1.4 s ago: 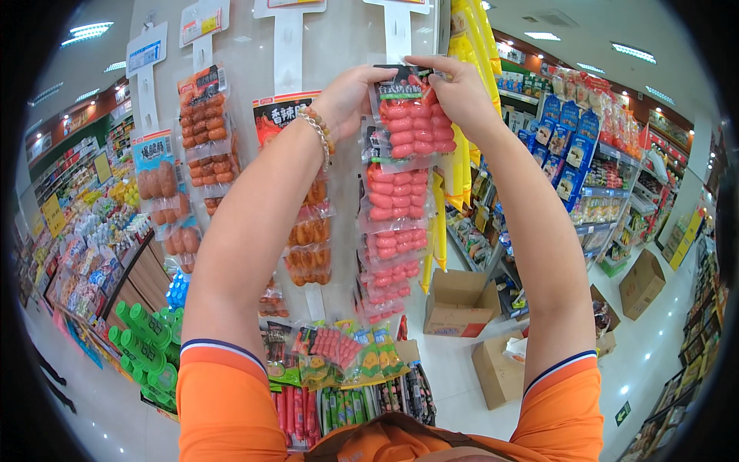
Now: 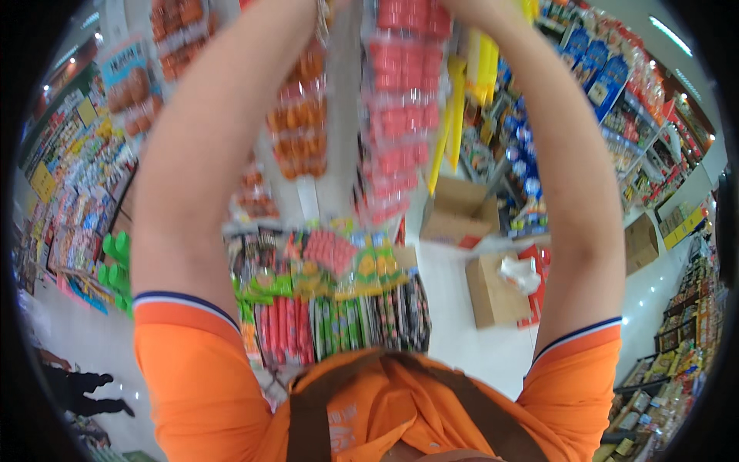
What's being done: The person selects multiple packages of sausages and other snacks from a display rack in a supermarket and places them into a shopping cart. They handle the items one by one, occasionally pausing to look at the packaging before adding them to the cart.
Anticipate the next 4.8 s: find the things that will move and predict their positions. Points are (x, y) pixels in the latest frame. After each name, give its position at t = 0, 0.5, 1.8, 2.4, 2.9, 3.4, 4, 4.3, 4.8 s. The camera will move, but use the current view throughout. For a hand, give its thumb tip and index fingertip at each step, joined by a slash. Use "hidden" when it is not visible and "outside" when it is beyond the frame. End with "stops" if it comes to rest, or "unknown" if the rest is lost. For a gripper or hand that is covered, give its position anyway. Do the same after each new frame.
pink sausage pack with black and green label: hidden hidden hidden hidden hidden hidden (419, 261) (442, 223) (469, 22)
left hand: outside (266, 136)/(270, 111) (379, 230)/(367, 208) (390, 236)/(391, 216) (382, 180)/(374, 159) (381, 176)/(381, 166) (369, 168)/(367, 152) (358, 190)/(340, 162) outside
right hand: outside (494, 107)/(524, 73) (428, 201)/(434, 192) (437, 210)/(438, 185) (440, 211)/(438, 178) (411, 212)/(417, 168) (435, 248)/(426, 236) (464, 208)/(465, 192) (501, 9)/outside

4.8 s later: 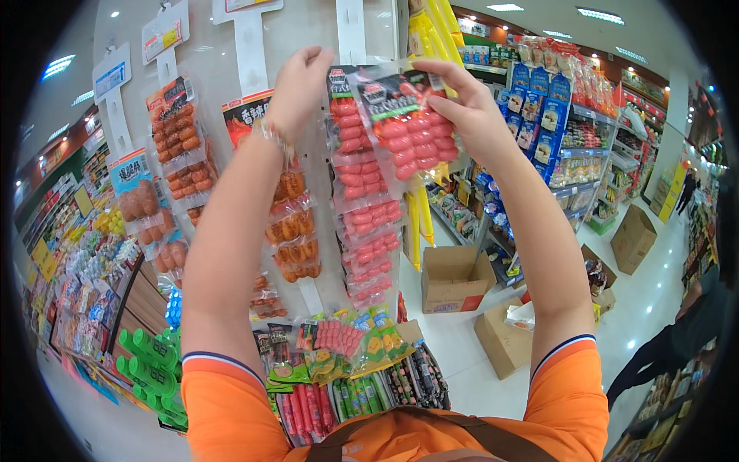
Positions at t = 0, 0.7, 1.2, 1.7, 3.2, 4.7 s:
pink sausage pack with black and green label: (410, 121) (377, 97) (376, 107) hidden hidden hidden
pink sausage pack with orange and black label: (333, 337) (333, 337) (333, 337) (333, 337) (339, 346) (380, 337)
left hand: (328, 51)/(326, 55) (353, 32)/(363, 47) (351, 51)/(359, 55) unknown
right hand: (432, 101)/(417, 69) (390, 67)/(372, 43) (389, 70)/(370, 55) unknown

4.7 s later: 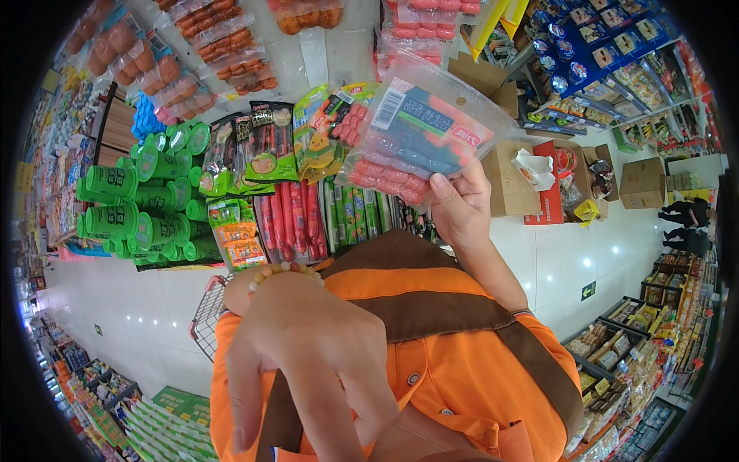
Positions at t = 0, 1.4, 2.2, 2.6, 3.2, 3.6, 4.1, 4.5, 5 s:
pink sausage pack with orange and black label: (421, 129) (417, 134) (423, 130) (441, 104) hidden hidden hidden hidden hidden
left hand: (251, 456)/outside (257, 436)/outside (288, 429)/(404, 426) (455, 227)/(446, 127) unknown
right hand: (436, 180)/(442, 138) (440, 165)/(440, 132) (436, 166)/(439, 135) (434, 156)/(446, 117) unknown

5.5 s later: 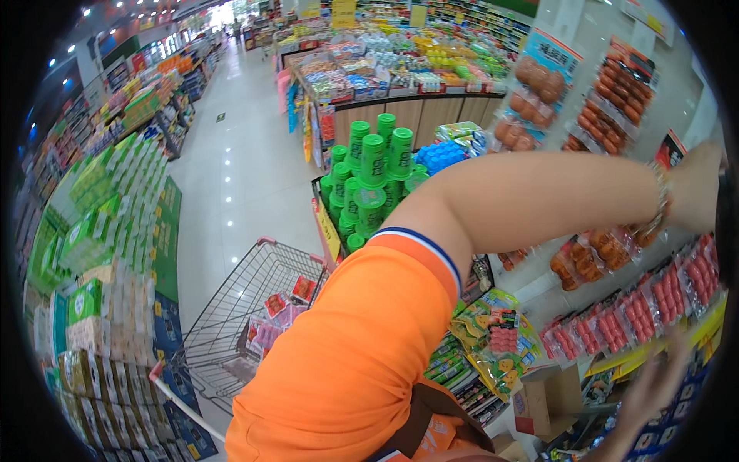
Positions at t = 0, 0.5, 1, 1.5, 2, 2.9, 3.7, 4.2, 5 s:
pink sausage pack with orange and black label: (502, 331) (502, 331) (502, 331) (502, 328) (501, 320) (515, 339) (587, 344) (684, 325) hidden
wire shopping cart: (248, 323) (248, 323) (263, 325) (265, 325) (265, 319) (270, 309) (293, 313) (321, 308) (321, 308)
left hand: (715, 219)/(710, 196) (371, 246)/(376, 238) (281, 375)/(271, 366) (278, 386)/(268, 389) (296, 375)/(289, 375) (314, 351)/(305, 353) (344, 320)/(329, 315) (675, 243)/(667, 232) unknown
right hand: (625, 358)/(640, 334) (487, 381)/(494, 366) (471, 380)/(477, 370) (494, 346)/(514, 332) (486, 338)/(522, 314) (516, 349)/(536, 330) (575, 368)/(608, 339) (679, 347)/(706, 319) unknown

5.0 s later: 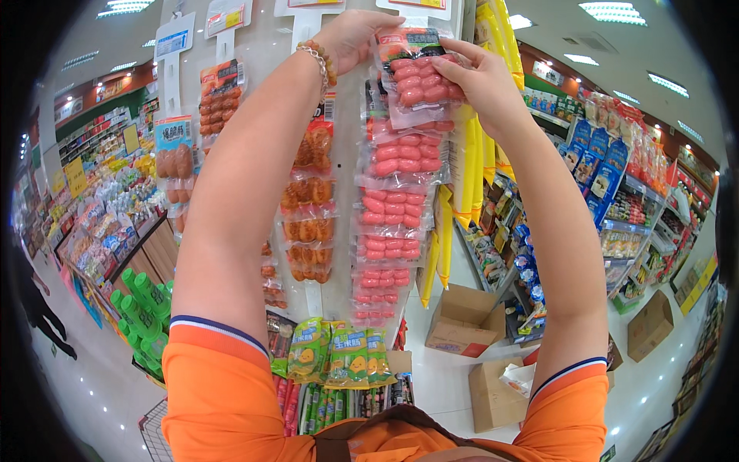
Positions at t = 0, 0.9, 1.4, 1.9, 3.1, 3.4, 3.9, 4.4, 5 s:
wire shopping cart: (154, 433) (154, 433) (154, 433) (154, 433) outside outside (166, 460) (150, 441) (137, 431)
left hand: (398, 15)/(407, 27) (403, 33)/(406, 39) unknown
right hand: (433, 60)/(438, 42) (436, 79)/(443, 65) unknown

